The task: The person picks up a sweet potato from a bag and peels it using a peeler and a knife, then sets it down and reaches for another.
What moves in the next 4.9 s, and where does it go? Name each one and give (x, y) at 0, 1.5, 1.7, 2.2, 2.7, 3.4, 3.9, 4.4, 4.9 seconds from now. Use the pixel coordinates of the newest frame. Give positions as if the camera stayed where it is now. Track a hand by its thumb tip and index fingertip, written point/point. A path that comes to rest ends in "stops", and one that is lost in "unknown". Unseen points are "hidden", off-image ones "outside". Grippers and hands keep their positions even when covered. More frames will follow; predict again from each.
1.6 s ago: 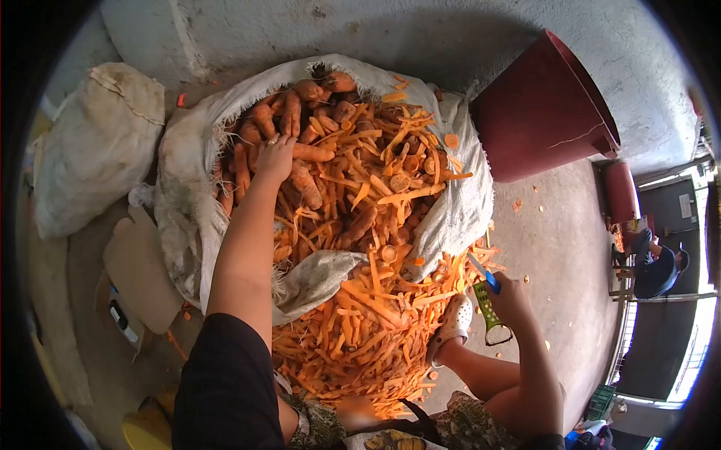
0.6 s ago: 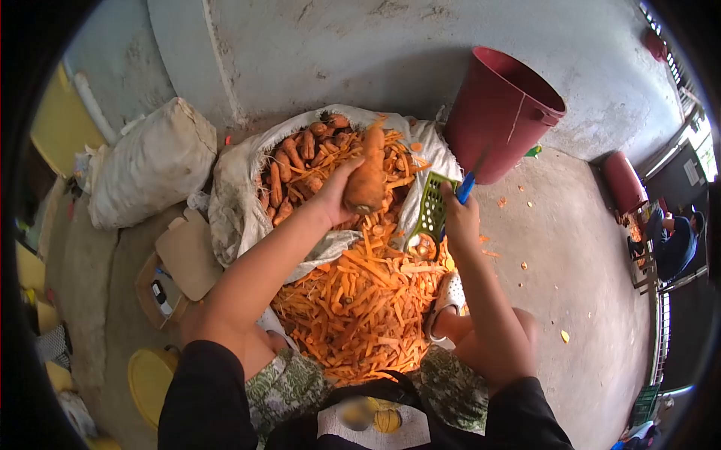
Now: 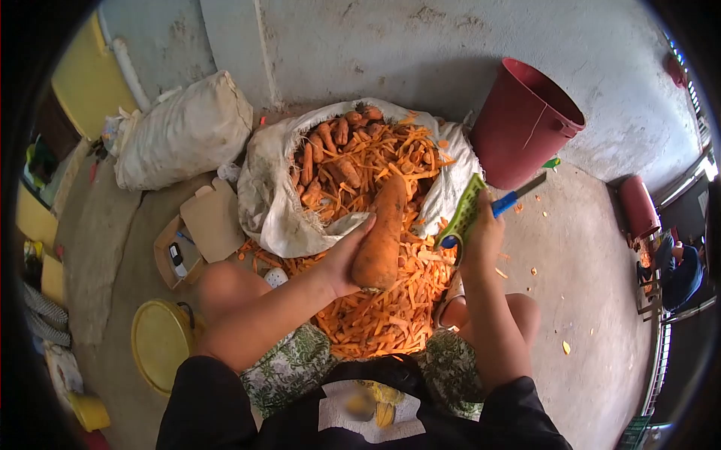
large long orange root vegetable: (382, 236) (378, 265) (384, 287) (369, 250) (370, 257) (372, 256) (365, 265) (369, 252) (366, 257)
green plastic peeler with grater: (462, 216) (427, 201) (458, 201) (391, 226) (386, 230) (430, 197) (377, 235) (433, 200) (384, 230)
blue-handled knife: (509, 199) (457, 187) (491, 194) (433, 198) (415, 206) (464, 192) (408, 211) (469, 193) (417, 209)
left hand: (371, 214)/(396, 228) (379, 241)/(397, 259) (379, 256)/(394, 280) (373, 226)/(391, 234) (370, 230)/(387, 239) (369, 234)/(385, 249) (366, 237)/(383, 245) (367, 232)/(380, 249) (371, 230)/(390, 238)
right hand: (485, 190)/(474, 197) (448, 187)/(443, 196) (477, 190)/(471, 198) (408, 197)/(401, 211) (399, 204)/(400, 220) (449, 182)/(441, 189) (390, 210)/(392, 221) (455, 186)/(445, 192) (402, 204)/(406, 218)

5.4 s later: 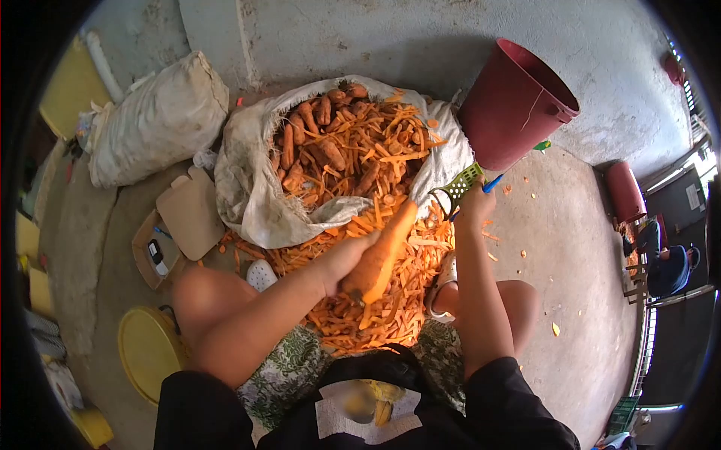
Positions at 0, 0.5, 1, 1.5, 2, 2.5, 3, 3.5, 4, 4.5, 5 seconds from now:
large long orange root vegetable: (380, 256) (374, 263) (358, 257) (378, 268) (383, 273) (364, 267) (374, 259) (364, 267) (359, 248) (386, 282) (361, 264)
green plastic peeler with grater: (456, 189) (403, 203) (378, 231) (447, 188) (442, 193) (381, 235) (456, 190) (381, 221) (391, 211) (462, 191) (371, 232)
blue-handled knife: (493, 182) (436, 187) (422, 203) (488, 181) (473, 181) (421, 207) (492, 184) (415, 194) (437, 187) (493, 186) (401, 206)
left hand: (377, 233)/(389, 253) (372, 232)/(389, 247) (363, 224)/(383, 237) (380, 245)/(396, 266) (384, 247)/(394, 270) (378, 222)/(396, 239) (374, 234)/(387, 258) (373, 234)/(387, 248) (364, 223)/(381, 235) (383, 253)/(392, 273) (375, 229)/(388, 242)
right hand: (478, 175)/(467, 183) (427, 182)/(423, 196) (401, 197)/(396, 212) (467, 176)/(457, 184) (460, 180)/(456, 189) (399, 200)/(399, 210) (478, 177)/(468, 182) (402, 192)/(405, 201) (413, 183)/(406, 195) (481, 182)/(473, 190) (385, 204)/(393, 204)

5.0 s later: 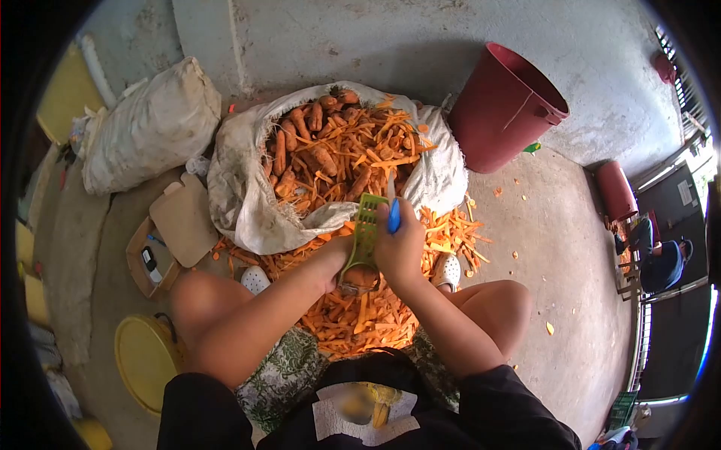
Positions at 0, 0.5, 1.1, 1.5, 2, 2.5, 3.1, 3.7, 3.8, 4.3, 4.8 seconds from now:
large long orange root vegetable: (356, 268) (365, 255) (383, 277) (359, 268) (370, 265) (359, 267) (369, 256) (355, 229) (356, 226) (355, 222) (362, 232)
green plastic peeler with grater: (366, 236) (434, 191) (457, 195) (374, 239) (447, 190) (375, 235) (444, 193) (408, 252) (409, 251) (405, 252) (363, 287)
blue-handled knife: (394, 210) (475, 180) (491, 194) (409, 217) (489, 182) (411, 212) (480, 183) (401, 213) (401, 211) (401, 215) hidden
left hand: (369, 233)/(382, 246) (374, 237)/(380, 251) (380, 250)/(389, 273) (368, 230)/(384, 243) (374, 243)/(384, 262) (363, 231)/(381, 240) (380, 258)/(381, 254) (368, 244)/(359, 228) (367, 244)/(356, 226) (357, 238)/(348, 218) (381, 234)/(377, 223)
right hand: (379, 209)/(387, 209) (457, 173)/(448, 186) (478, 184)/(467, 192) (391, 208)/(392, 216) (470, 176)/(462, 185) (393, 209)/(398, 218) (465, 178)/(460, 187) (399, 227)/(404, 224) (400, 226)/(404, 224) (398, 225)/(402, 226) (346, 249)/(339, 238)

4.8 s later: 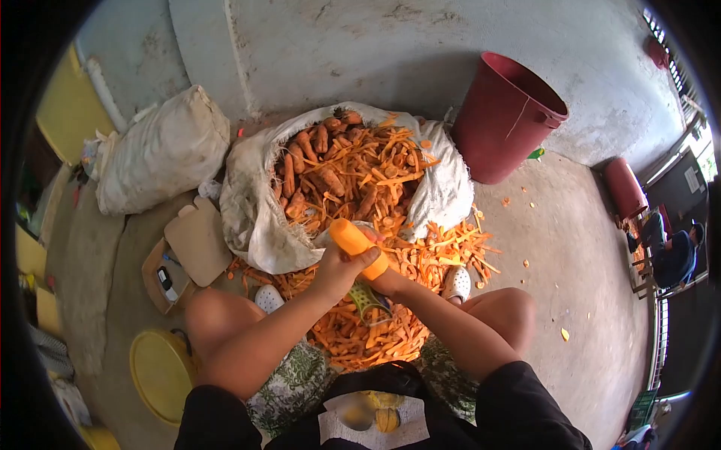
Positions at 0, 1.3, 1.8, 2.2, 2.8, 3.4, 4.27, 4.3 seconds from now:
large long orange root vegetable: (359, 249) (366, 237) (369, 248) (373, 272) (354, 251) (349, 245) (358, 261) (360, 263)
green plastic peeler with grater: (367, 301) (407, 278) (410, 276) (405, 257) (410, 263) (400, 286) (414, 278) (409, 282)
blue-handled knife: hidden (393, 243) (400, 243) (400, 228) (429, 214) (388, 252) (426, 223) (423, 228)
left hand: (377, 251)/(373, 240) (371, 262)/(368, 242) (373, 272)/(370, 253) (369, 283)/(378, 255) (348, 257)/(358, 240) (352, 259)/(351, 230) (355, 253)/(368, 243) (356, 254)/(371, 244)
right hand: (350, 266)/(344, 256) (404, 254)/(406, 246) (400, 248)/(402, 241) (407, 242)/(412, 246) (406, 228)/(399, 232) (395, 263)/(400, 256) (402, 238)/(388, 245) (401, 241)/(386, 248)

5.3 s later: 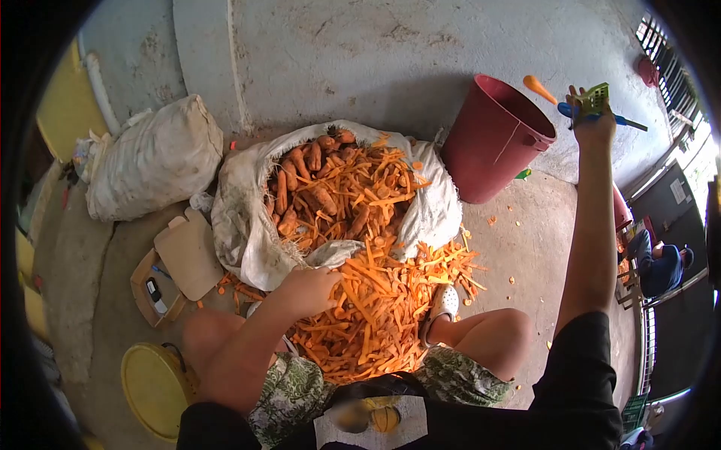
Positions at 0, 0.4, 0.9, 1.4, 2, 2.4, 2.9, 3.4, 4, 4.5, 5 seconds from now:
green plastic peeler with grater: (593, 101) (510, 195) (437, 284) (425, 294) (427, 284) (426, 286) (432, 288) (428, 284) (425, 284) (433, 280) (428, 274)
blue-handled knife: (617, 119) (540, 178) (462, 236) (404, 273) (411, 266) (410, 270) (417, 271) (414, 268) (414, 270) (423, 263) (417, 257)
left hand: (334, 304)/(337, 280) (336, 300)/(337, 280) (332, 305)/(328, 294) (315, 266)/(313, 264) (336, 267)/(329, 263) (316, 250)/(312, 257) (268, 246)/(254, 244) (248, 233)/(227, 234) (271, 220)/(266, 219) (272, 209)/(266, 212) (264, 182)/(261, 185)
right hand: (606, 100)/(592, 86) (524, 172)/(509, 169) (430, 274)/(438, 276) (411, 281)/(420, 282) (415, 273)/(422, 273) (414, 273)/(422, 276) (419, 275)/(423, 274) (416, 270)/(422, 273) (415, 274)/(421, 275) (424, 269)/(426, 271) (417, 263)/(422, 262)

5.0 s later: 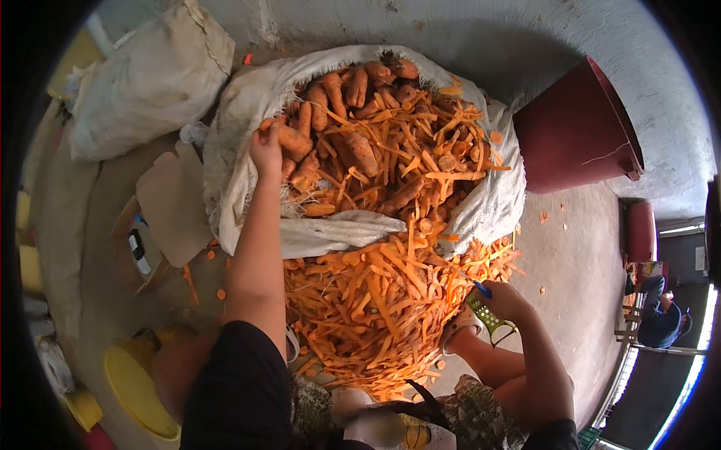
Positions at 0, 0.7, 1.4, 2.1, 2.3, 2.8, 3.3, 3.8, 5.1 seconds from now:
short brownish orange root vegetable: (287, 137) (493, 374) (456, 404) (449, 413) (451, 411) (445, 406) (478, 441) (456, 430) (451, 415)
green plastic peeler with grater: (488, 316) (556, 344) (487, 406) (485, 402) (476, 392) (496, 394) (549, 289) (513, 350) (484, 405)
blue-handled knife: (481, 288) (608, 316) (543, 378) (549, 370) (536, 361) (560, 367) (589, 284) (558, 334) (540, 377)
left hand: (275, 125)/(269, 127) (504, 346)/(518, 352) (447, 384)/(473, 385) (459, 382)/(481, 383) (460, 383)/(478, 384) (455, 381)/(470, 380) (495, 424)/(493, 422) (477, 401)/(487, 407) (464, 382)/(483, 385)
right hand: (480, 299)/(484, 294) (593, 315)/(575, 322) (531, 380)/(515, 389) (533, 372)/(514, 381) (525, 364)/(508, 367) (546, 366)/(523, 376) (580, 274)/(565, 277) (558, 330)/(536, 332) (531, 382)/(520, 378)

